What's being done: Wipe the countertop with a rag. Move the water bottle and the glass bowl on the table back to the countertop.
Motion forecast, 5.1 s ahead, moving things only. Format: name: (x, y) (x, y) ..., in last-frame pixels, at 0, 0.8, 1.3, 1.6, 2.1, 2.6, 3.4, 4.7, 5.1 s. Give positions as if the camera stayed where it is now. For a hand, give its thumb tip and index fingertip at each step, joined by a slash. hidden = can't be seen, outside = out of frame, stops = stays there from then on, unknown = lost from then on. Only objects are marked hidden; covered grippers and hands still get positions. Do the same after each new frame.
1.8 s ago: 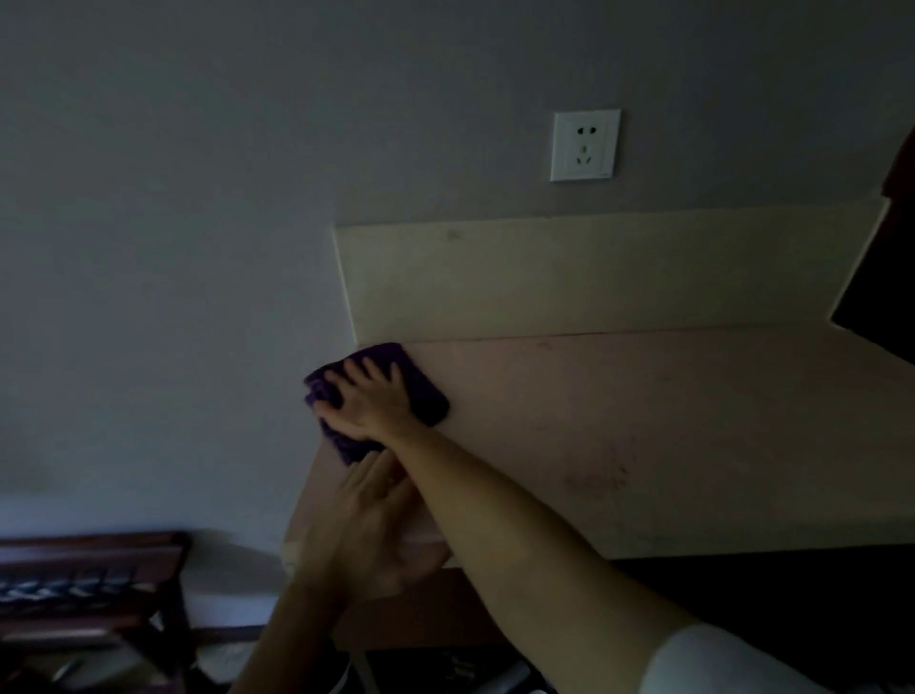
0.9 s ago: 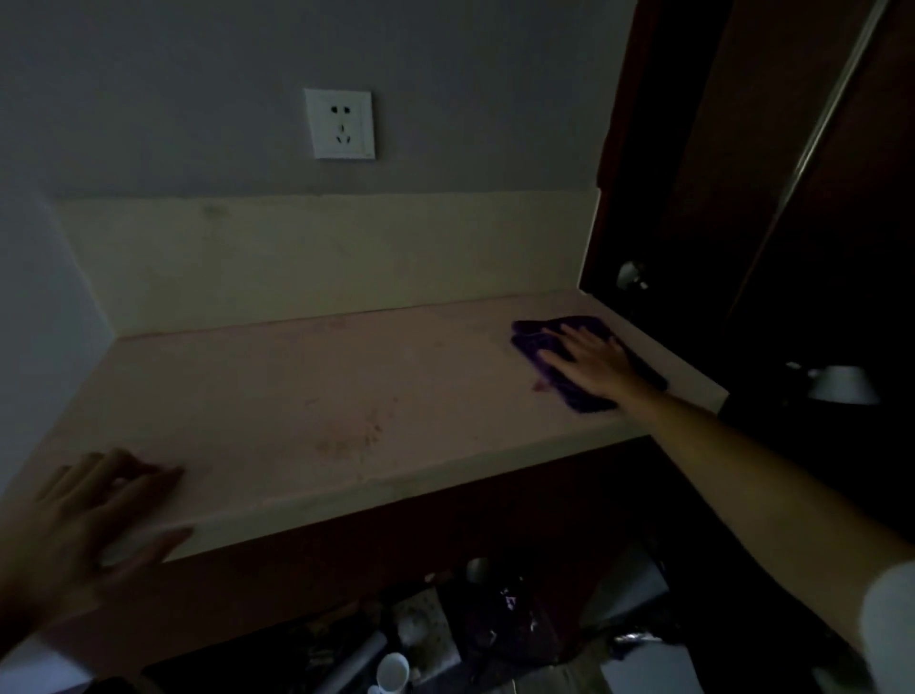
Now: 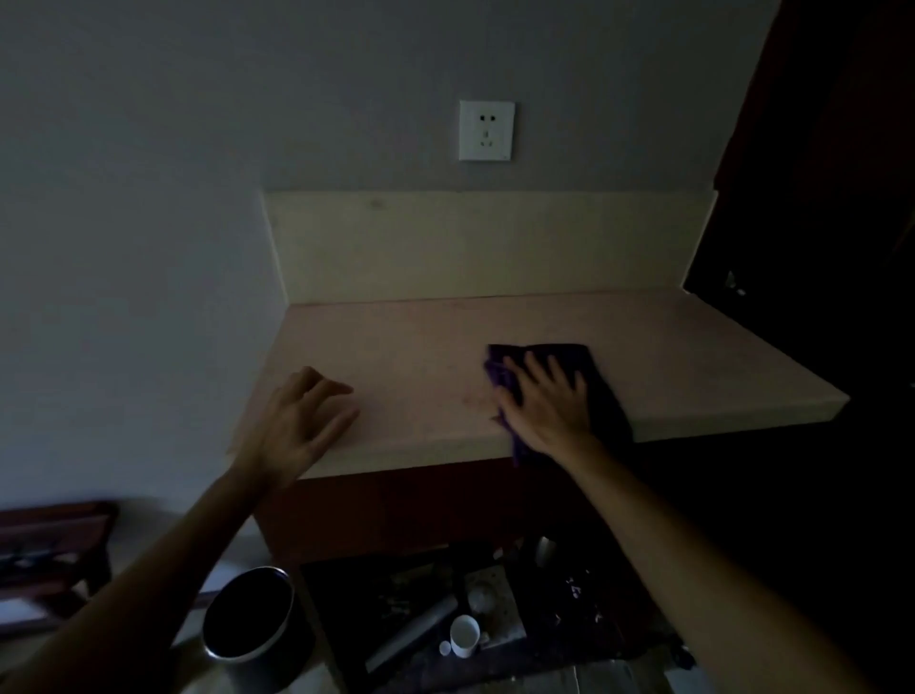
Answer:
purple rag: (555, 399) (336, 417) (644, 378) (760, 368) (759, 370) (780, 384) hidden hidden hidden
left hand: (351, 406)/(348, 395) (361, 428)/(352, 409) (586, 421)/(567, 393) (626, 421)/(605, 393) (629, 420)/(606, 390) (510, 506)/(502, 488) outside unknown
right hand: (500, 385)/(511, 357) (303, 454)/(295, 402) (594, 370)/(587, 345) (717, 355)/(713, 336) (727, 357)/(729, 339) (588, 490)/(573, 476) outside outside outside

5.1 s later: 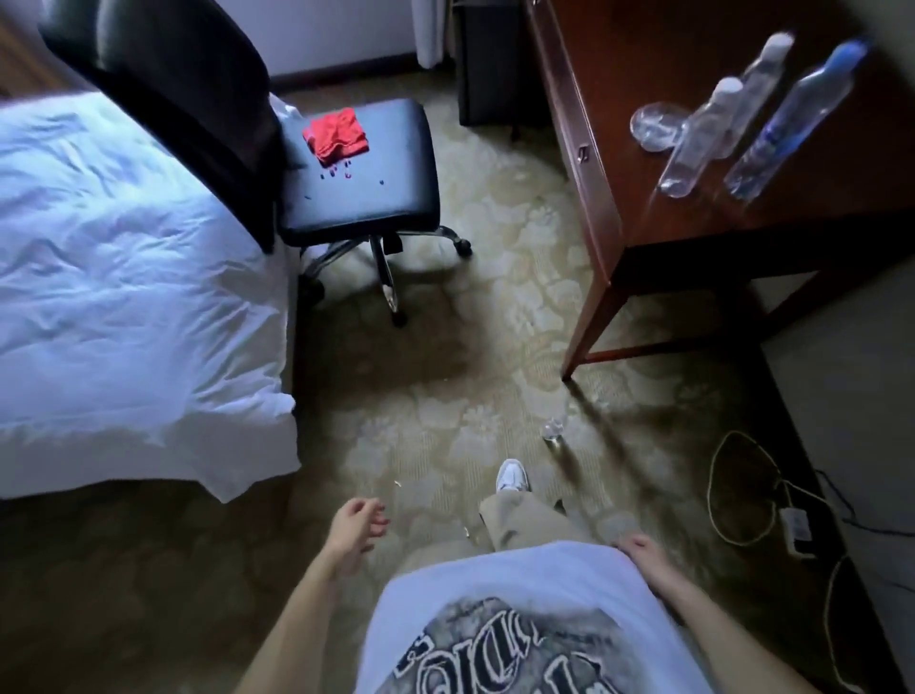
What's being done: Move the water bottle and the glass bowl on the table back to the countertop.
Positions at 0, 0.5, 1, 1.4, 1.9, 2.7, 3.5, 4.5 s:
clear glass bowl: (659, 126) (659, 126) (659, 126) (661, 129) (663, 138) (683, 486) outside hidden
small white-capped bottle: (699, 140) (699, 140) (699, 140) (701, 142) (719, 174) (591, 564) outside hidden
left hand: (377, 508)/(383, 518) (444, 272)/(446, 276) (648, 73)/(632, 94) (655, 112)/(643, 129) (663, 126)/(647, 137) (715, 478)/(697, 481) outside unknown
right hand: (620, 551)/(619, 562) (611, 266)/(611, 265) (654, 123)/(719, 158) (661, 134)/(722, 136) (694, 142)/(731, 190) (617, 524)/(601, 601) outside unknown

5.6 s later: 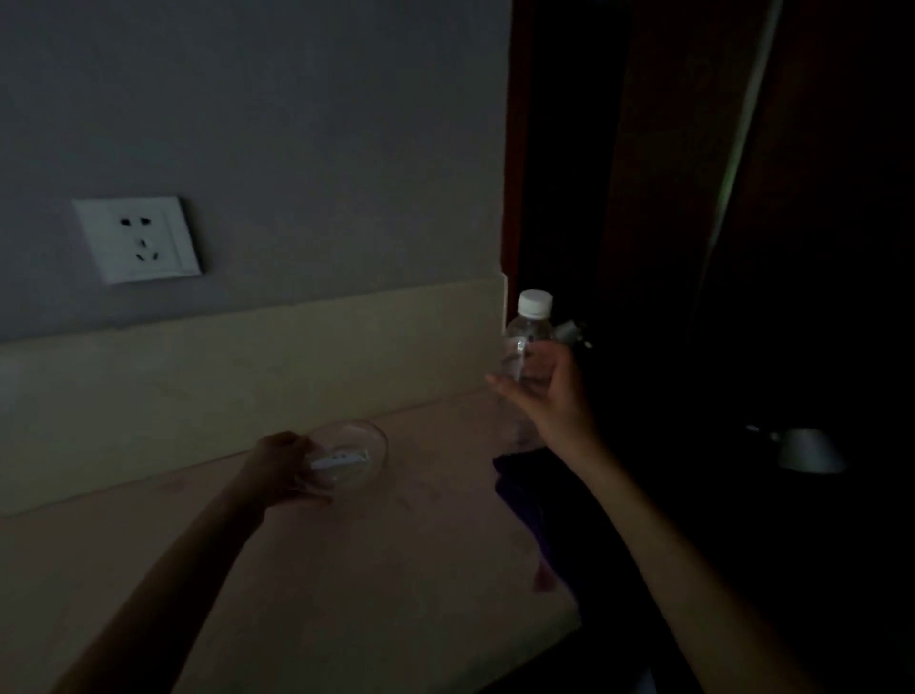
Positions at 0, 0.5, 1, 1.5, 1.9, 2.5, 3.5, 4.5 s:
clear glass bowl: (340, 458) (366, 432) (380, 421) (401, 427) hidden hidden hidden hidden
small white-capped bottle: (526, 365) (499, 347) (500, 339) (516, 339) hidden hidden hidden hidden
left hand: (303, 448)/(312, 461) (329, 433)/(338, 440) (327, 415)/(336, 434) (239, 501)/(263, 511) outside unknown
right hand: (489, 377)/(524, 353) (478, 371)/(508, 341) (475, 364)/(511, 348) (475, 383)/(499, 377) outside outside unknown

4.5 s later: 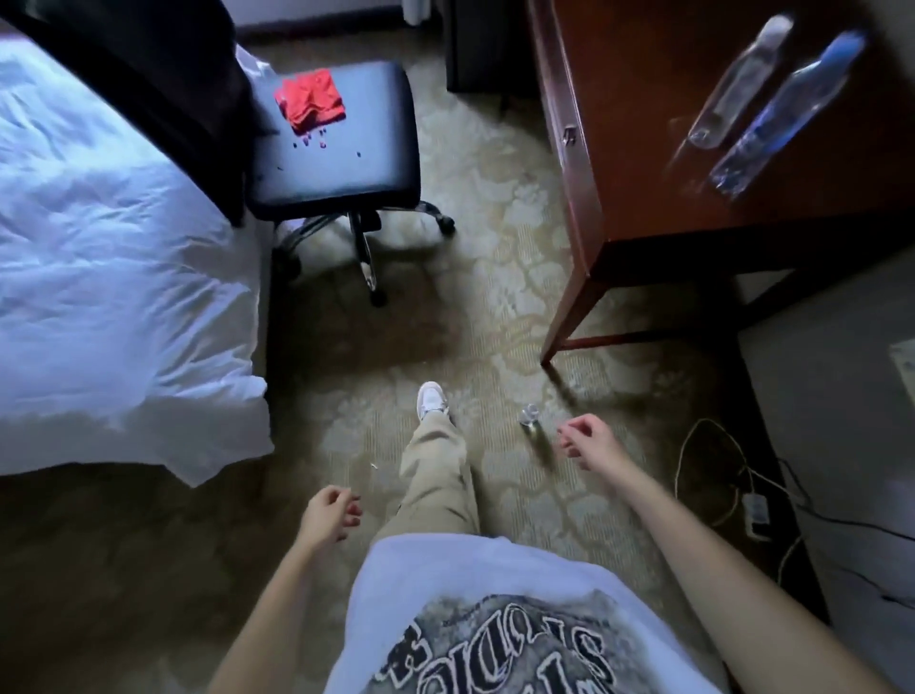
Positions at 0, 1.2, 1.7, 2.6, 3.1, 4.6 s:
small white-capped bottle: (738, 86) (771, 41) (775, 151) outside outside hidden
tall blue-capped water bottle: (783, 117) (836, 35) (739, 196) outside hidden hidden
left hand: (349, 500)/(357, 508) (735, 112)/(745, 95) (742, 185)/(776, 194) outside outside unknown
right hand: (562, 430)/(562, 435) (757, 127)/(807, 145) (683, 263)/(701, 274) outside outside unknown

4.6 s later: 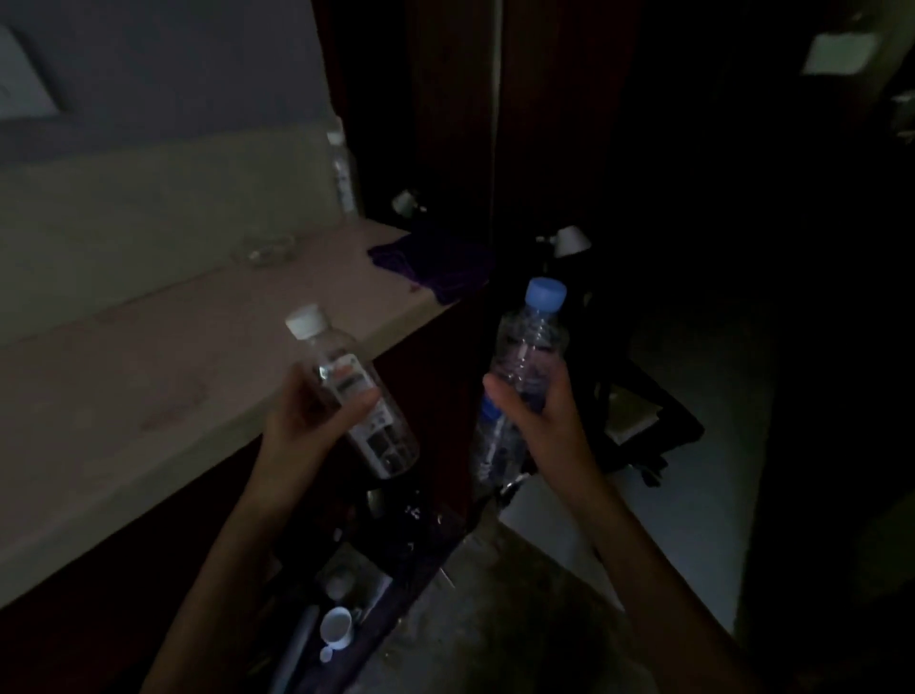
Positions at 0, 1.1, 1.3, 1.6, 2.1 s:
small white-capped bottle: (355, 393) (285, 184) (285, 192) stops
tall blue-capped water bottle: (516, 384) (327, 177) (321, 174) (329, 171) (321, 175)
left hand: (372, 398)/(352, 372) (305, 198)/(275, 182) (307, 210)/(284, 192) (306, 212)/(270, 199) (302, 215)/(266, 199)
right hand: (487, 380)/(512, 350) (316, 176)/(331, 162) (317, 183)/(329, 163) (323, 190)/(340, 166) (326, 210)/(340, 183)

